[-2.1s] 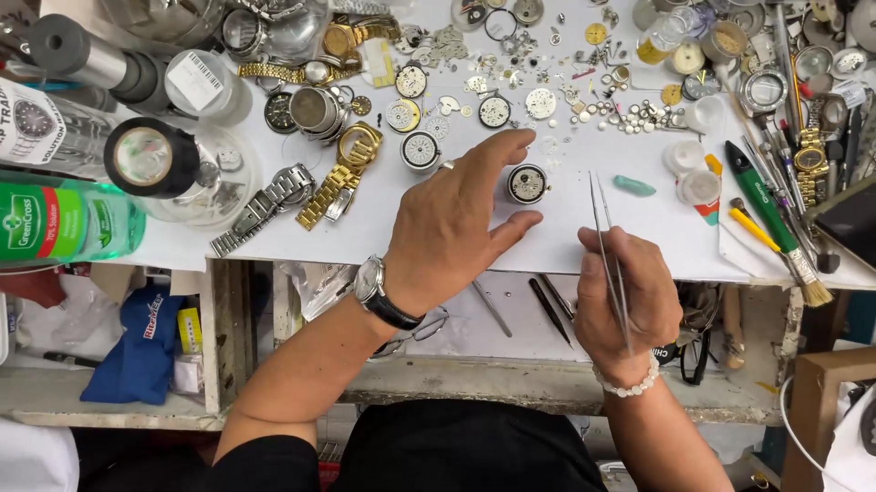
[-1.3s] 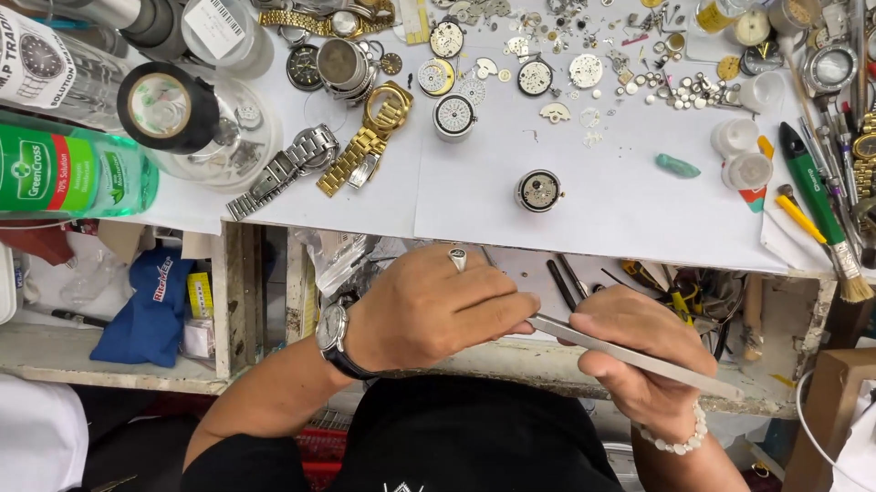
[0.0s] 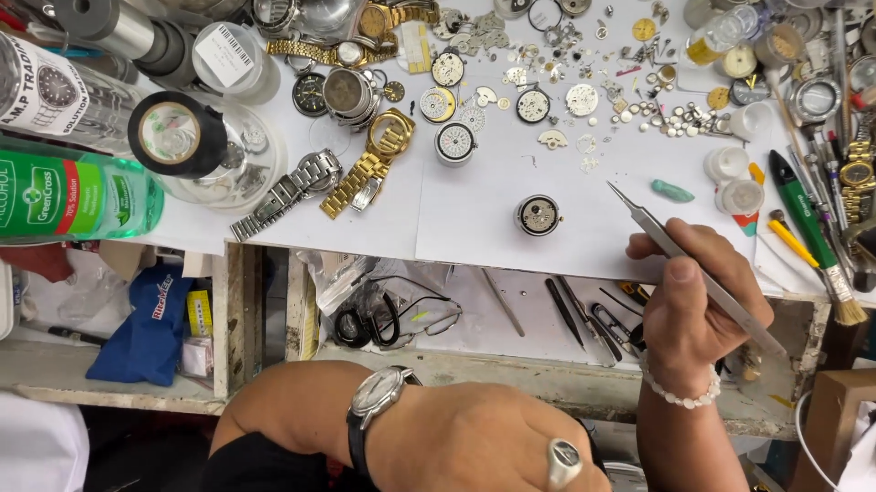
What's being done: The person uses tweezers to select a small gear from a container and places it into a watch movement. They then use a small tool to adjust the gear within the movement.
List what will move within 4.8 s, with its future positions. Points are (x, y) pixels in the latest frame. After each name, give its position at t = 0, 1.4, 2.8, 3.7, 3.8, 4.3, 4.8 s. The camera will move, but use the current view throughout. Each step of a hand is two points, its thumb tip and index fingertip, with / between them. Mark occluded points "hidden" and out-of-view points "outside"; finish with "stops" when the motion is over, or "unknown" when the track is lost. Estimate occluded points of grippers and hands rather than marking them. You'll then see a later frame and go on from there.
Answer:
steel tweezers: (698, 271) (631, 271) (628, 271) (616, 239) (623, 245) (697, 266) (604, 313)
small round silver watch plate: (586, 144) (586, 144) (586, 144) (586, 144) (582, 145) (552, 218) (555, 217)
left hand: outside (548, 238)/(535, 192) (543, 237)/(529, 166) (539, 234)/(524, 195) (538, 235)/(523, 194) (539, 245)/(525, 188) (537, 243)/(525, 183)
right hand: (685, 259)/(682, 227) (613, 257)/(626, 237) (612, 252)/(622, 241) (607, 225)/(607, 211) (612, 228)/(614, 218) (659, 243)/(671, 230) (586, 297)/(595, 291)

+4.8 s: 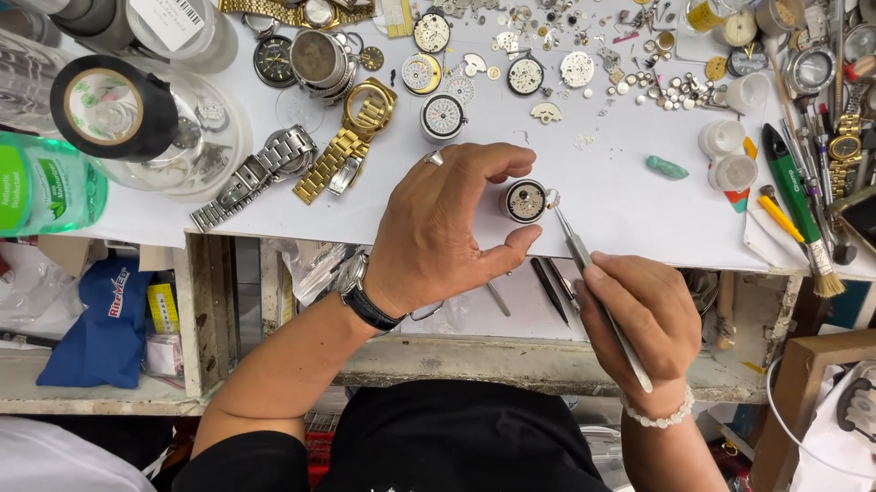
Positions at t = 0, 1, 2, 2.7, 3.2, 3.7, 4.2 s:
steel tweezers: (602, 298) (634, 246) (624, 257) (610, 295) (597, 293) (592, 293) (589, 292)
small round silver watch plate: (552, 198) (557, 172) stops
tiny irregular silver watch part: (583, 139) (583, 139) (583, 139) (544, 205) (524, 204) stops
left hand: (532, 226)/(522, 163) (525, 222)/(517, 161) (538, 231)/(520, 157) (537, 232)/(520, 144) stops
right hand: (583, 282)/(593, 275) (619, 231)/(627, 220) (613, 246)/(617, 243) (589, 295)/(599, 290) (577, 286)/(582, 282) stops

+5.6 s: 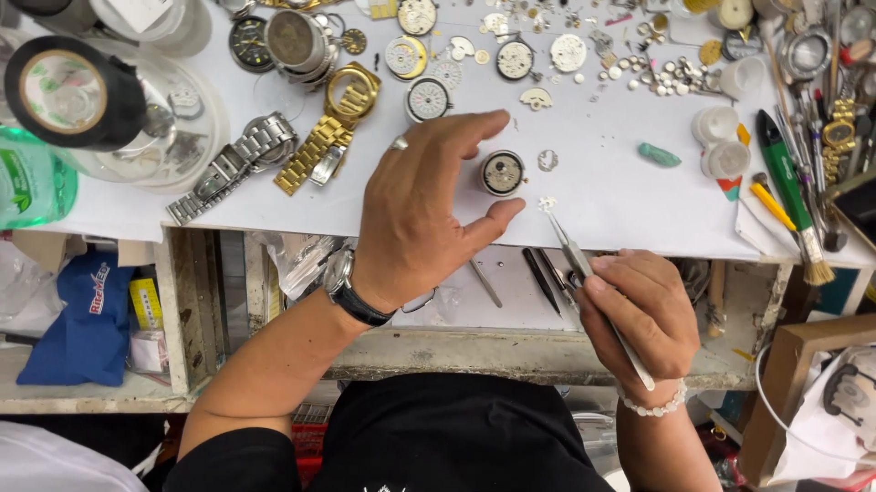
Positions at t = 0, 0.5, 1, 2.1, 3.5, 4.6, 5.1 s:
steel tweezers: (600, 299) (514, 344) (479, 294) stops
green cleaning putty: (660, 156) (660, 156) (641, 190) (548, 202) (548, 218) (551, 226) (546, 219)
tiny irregular silver watch part: (546, 204) (547, 205) (547, 205) (538, 211) (537, 214) (540, 224) (539, 224)
left hand: (521, 203)/(500, 131) (517, 286)/(538, 277) (521, 258)/(513, 262) (511, 249)/(502, 261) (514, 250)/(501, 258) (504, 279)/(509, 269) (511, 269)/(508, 269)
right hand: (583, 291)/(592, 286) (633, 222)/(653, 206) (643, 190)/(644, 190) (566, 196)/(557, 193) (562, 214)/(556, 212) (571, 220)/(557, 216) (570, 216)/(561, 211)

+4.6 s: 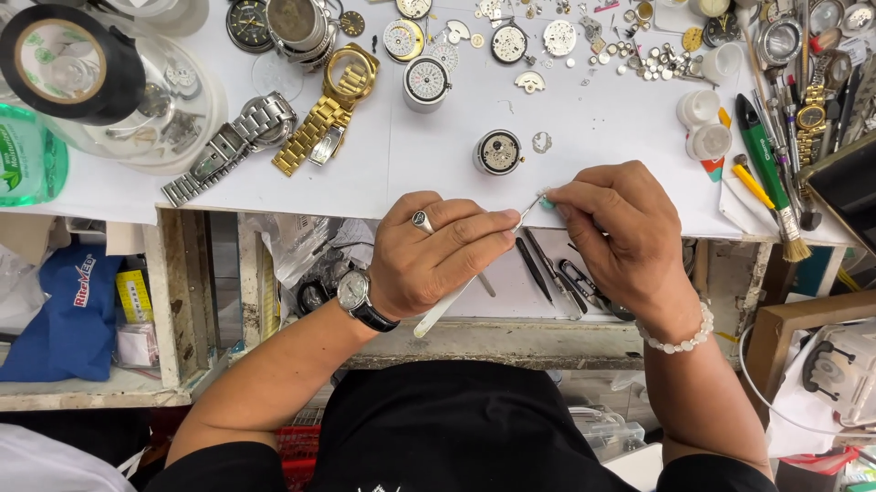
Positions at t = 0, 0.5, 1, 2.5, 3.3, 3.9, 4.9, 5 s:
steel tweezers: (478, 267) (479, 264) (476, 265) (473, 255) (479, 258) (627, 330) (592, 273) (594, 274)
green cleaning putty: (549, 201) (543, 195) (547, 196) (542, 190) (612, 166) (630, 178) stops
left hand: (507, 248)/(511, 239) (513, 240)/(509, 241) (512, 240)/(506, 243) (516, 229)/(507, 226) (527, 237)/(515, 228) (591, 324)/(569, 296) (505, 177)/(499, 91) (504, 177)/(498, 92)
right hand: (568, 195)/(555, 191) (568, 191)/(559, 185) (569, 196)/(557, 196) (555, 188)/(552, 183) (633, 171)/(636, 166) (585, 343)/(589, 270) (576, 249)/(571, 243) (575, 249)/(571, 245)

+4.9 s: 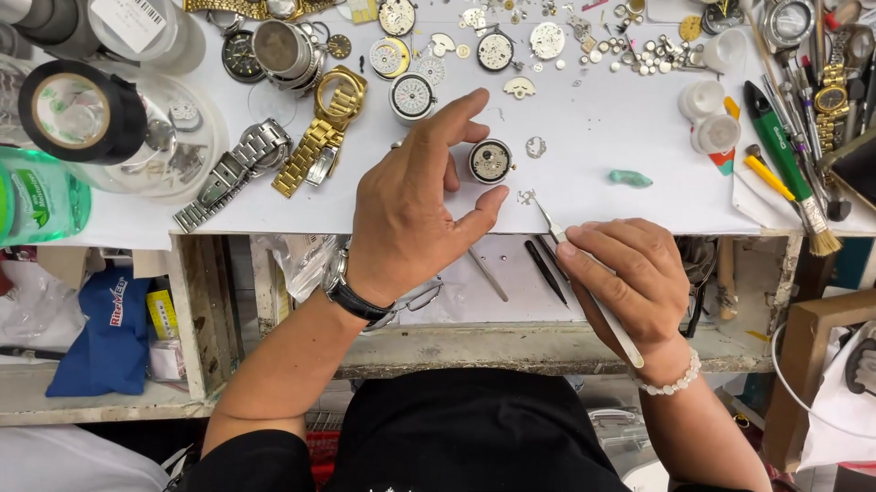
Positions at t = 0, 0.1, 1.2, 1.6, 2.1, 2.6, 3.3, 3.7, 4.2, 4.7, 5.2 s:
steel tweezers: (587, 280) (589, 282) (618, 281) (599, 277) (596, 280) (616, 273) (604, 280) (657, 249) (605, 285) (598, 276) (565, 276)
tiny irregular silver watch part: (526, 197) (526, 197) (526, 197) (530, 194) (532, 195) (544, 186) (537, 193) (537, 187) (537, 187) (538, 187) (513, 178)
left hand: (496, 186)/(476, 105) (495, 187)/(476, 106) (511, 184)/(484, 100) (521, 186)/(487, 96) (526, 190)/(485, 92) (521, 190)/(483, 92) (517, 189)/(480, 92) (507, 194)/(474, 96) (504, 185)/(478, 96) (501, 185)/(480, 97) (518, 189)/(473, 97)
right hand: (570, 256)/(563, 251) (569, 257)/(564, 253) (588, 249)/(596, 244) (572, 253)/(571, 250) (572, 252)/(571, 250) (588, 245)/(592, 241) (572, 257)/(579, 250) (606, 226)/(614, 210) (579, 258)/(583, 255) (577, 252)/(575, 252) (550, 257)/(546, 254)

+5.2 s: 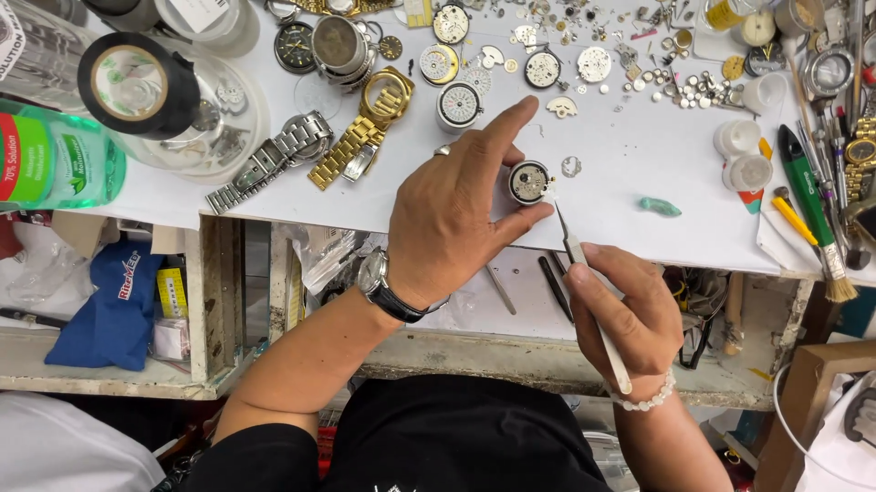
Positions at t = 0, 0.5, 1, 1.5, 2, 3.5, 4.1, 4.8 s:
steel tweezers: (593, 297) (573, 291) (568, 290) (575, 293) (571, 289) (577, 290) (732, 301) (777, 278)
tiny irregular silver watch part: (549, 195) (533, 191) (531, 190) (532, 190) (529, 190) (529, 189) hidden hidden
left hand: (552, 207)/(526, 113) (556, 206)/(520, 108) (549, 207)/(521, 109) (547, 208)/(519, 110) (545, 208)/(518, 110) (529, 206)/(520, 110) (556, 239)/(519, 144) (559, 368)/(549, 356)
right hand: (578, 276)/(578, 273) (559, 270)/(557, 266) (558, 267)/(553, 263) (562, 276)/(559, 273) (558, 266)/(555, 263) (561, 270)/(562, 265) (723, 263)/(719, 244) (799, 230)/(797, 205)

